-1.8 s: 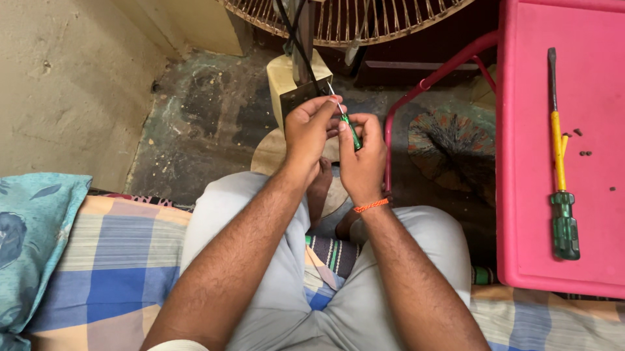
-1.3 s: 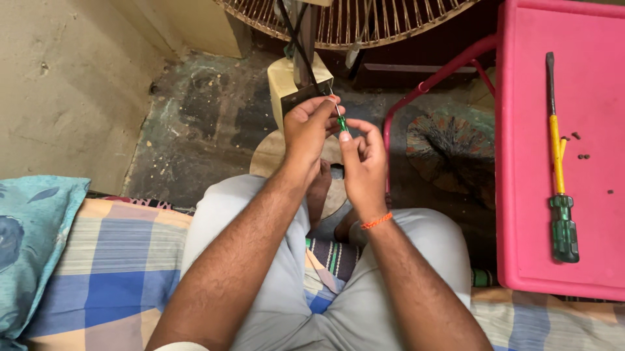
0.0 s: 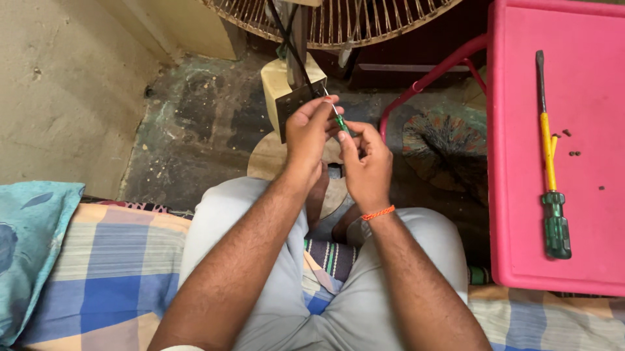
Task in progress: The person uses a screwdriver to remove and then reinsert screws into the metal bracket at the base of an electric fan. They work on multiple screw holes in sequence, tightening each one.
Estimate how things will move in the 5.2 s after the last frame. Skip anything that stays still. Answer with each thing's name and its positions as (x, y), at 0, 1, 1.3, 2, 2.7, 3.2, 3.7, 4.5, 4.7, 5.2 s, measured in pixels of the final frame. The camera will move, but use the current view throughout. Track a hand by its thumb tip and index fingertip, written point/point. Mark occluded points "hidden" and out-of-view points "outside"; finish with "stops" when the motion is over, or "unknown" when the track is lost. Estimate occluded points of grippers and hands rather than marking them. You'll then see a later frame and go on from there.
small green-handled screwdriver: (340, 121) (336, 120) (339, 120) (338, 119) (340, 118) (341, 116) (345, 116) (339, 109) stops
left hand: (328, 102)/(335, 99) (331, 101)/(342, 106) (336, 100)/(345, 106) (333, 99)/(344, 104) (334, 98)/(344, 103) (334, 100)/(346, 103) (319, 98)/(298, 98) (312, 91)/(276, 60) stops
right hand: (341, 136)/(343, 126) (342, 129)/(333, 137) (350, 124)/(333, 134) (350, 123)/(331, 130) (353, 122)/(337, 132) (352, 118)/(336, 129) (354, 114)/(341, 128) (344, 116)/(343, 130) (348, 112)/(345, 128) (343, 113)/(346, 125)

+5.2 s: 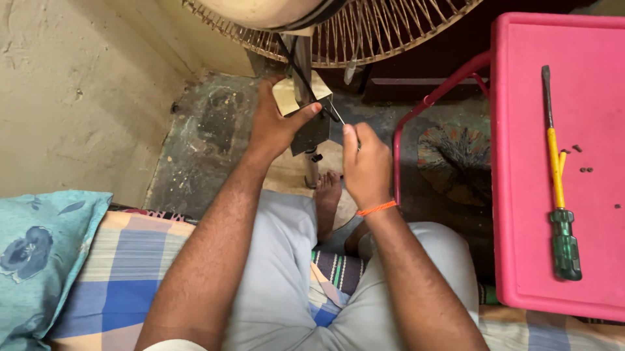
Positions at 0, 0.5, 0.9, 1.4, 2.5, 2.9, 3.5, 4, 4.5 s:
small green-handled screwdriver: (343, 122) (346, 125) (353, 129) (351, 130) (351, 131) (350, 128) (351, 126) (351, 126) (361, 127)
left hand: (317, 107)/(282, 80) (317, 109)/(283, 79) (318, 109)/(284, 80) (317, 107)/(282, 79) (317, 109)/(282, 81) (317, 108)/(277, 77) (323, 113)/(323, 95) (322, 113)/(330, 96) (323, 112)/(327, 101)
right hand: (345, 127)/(348, 139) (348, 127)/(352, 133) (349, 129)/(356, 129) (347, 132)/(354, 124) (352, 131)/(356, 120) (351, 132)/(353, 122) (353, 129)/(354, 118) (351, 132)/(353, 118) (362, 131)/(363, 120)

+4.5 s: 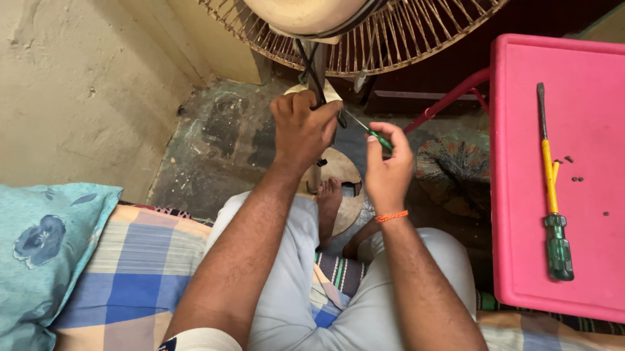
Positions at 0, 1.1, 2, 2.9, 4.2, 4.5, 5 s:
small green-handled screwdriver: (371, 133) (377, 129) (367, 126) (361, 122) outside (522, 325) (371, 175)
pedestal fan with cream switch box: (313, 107) (312, 109) (314, 107) (315, 107) (321, 119) (314, 116) (317, 112)
small dark screw: hidden (342, 108) (344, 106) (345, 113) (614, 202) stops
left hand: (334, 117)/(339, 107) (339, 111)/(334, 108) (338, 115)/(335, 107) (340, 116)/(339, 110) (321, 141)/(289, 88) (319, 134)/(289, 86) (322, 129)/(285, 85)
right hand: (372, 137)/(373, 126) (384, 127)/(384, 128) (349, 113)/(349, 110) (350, 119)/(349, 111) outside (495, 308)/(492, 297) (388, 174)/(380, 170)

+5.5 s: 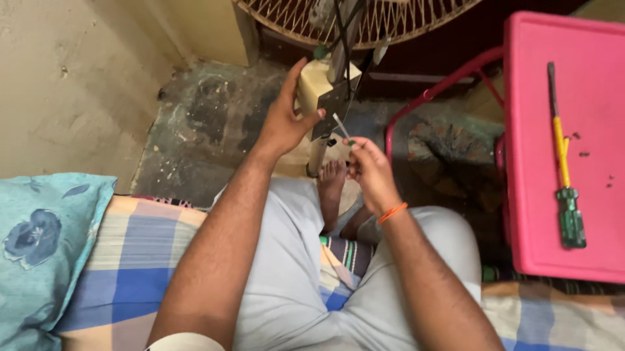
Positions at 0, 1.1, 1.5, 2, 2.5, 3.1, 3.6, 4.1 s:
small green-handled screwdriver: (349, 138) (336, 143) (336, 141) (318, 163) (334, 147) (331, 144) stops
left hand: (323, 114)/(301, 59) (317, 125)/(292, 67) (318, 126)/(291, 67) (310, 130)/(293, 68) (316, 132)/(295, 69) (319, 128)/(292, 68) stops
right hand: (357, 148)/(346, 143) (342, 148)/(335, 151) (341, 147)/(334, 149) (320, 168)/(319, 169) (338, 152)/(333, 154) (337, 150)/(329, 153) (335, 147)/(325, 151) (333, 147)/(326, 148)

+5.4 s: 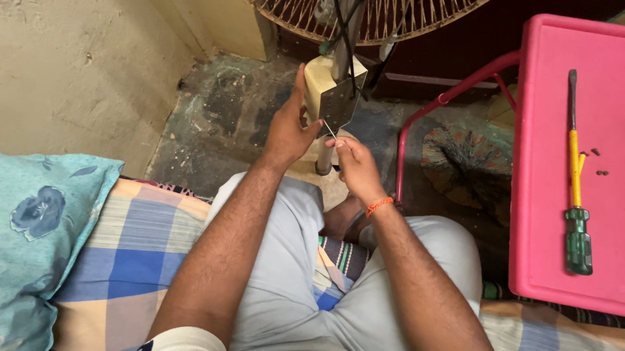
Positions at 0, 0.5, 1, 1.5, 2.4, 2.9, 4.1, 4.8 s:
small green-handled screwdriver: (334, 137) (334, 139) (334, 137) (334, 137) (330, 136) (325, 156) (334, 141) (338, 138)
left hand: (322, 123)/(295, 64) (322, 124)/(296, 64) (323, 123)/(297, 64) (320, 123)/(295, 63) (327, 125)/(335, 138) (326, 121)/(335, 129) (328, 100)/(312, 68) (332, 120)/(307, 74)
right hand: (340, 144)/(327, 148) (338, 142)/(330, 145) (340, 144)/(332, 148) (334, 142)/(335, 139) (333, 143)/(331, 134) (336, 159)/(320, 171) (338, 145)/(344, 168) (336, 143)/(347, 158)

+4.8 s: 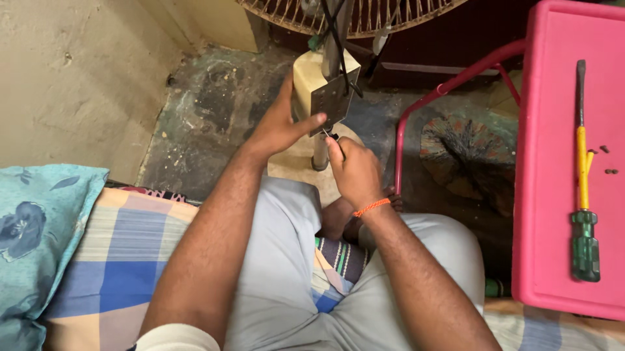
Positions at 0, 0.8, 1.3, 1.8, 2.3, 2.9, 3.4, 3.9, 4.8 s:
left hand: (323, 119)/(296, 70) (326, 130)/(329, 142) (325, 127)/(327, 141) (325, 128)/(328, 141) (314, 131)/(308, 141) (307, 96)/(293, 64) (309, 98)/(291, 62) (314, 100)/(292, 62) (315, 99)/(289, 63)

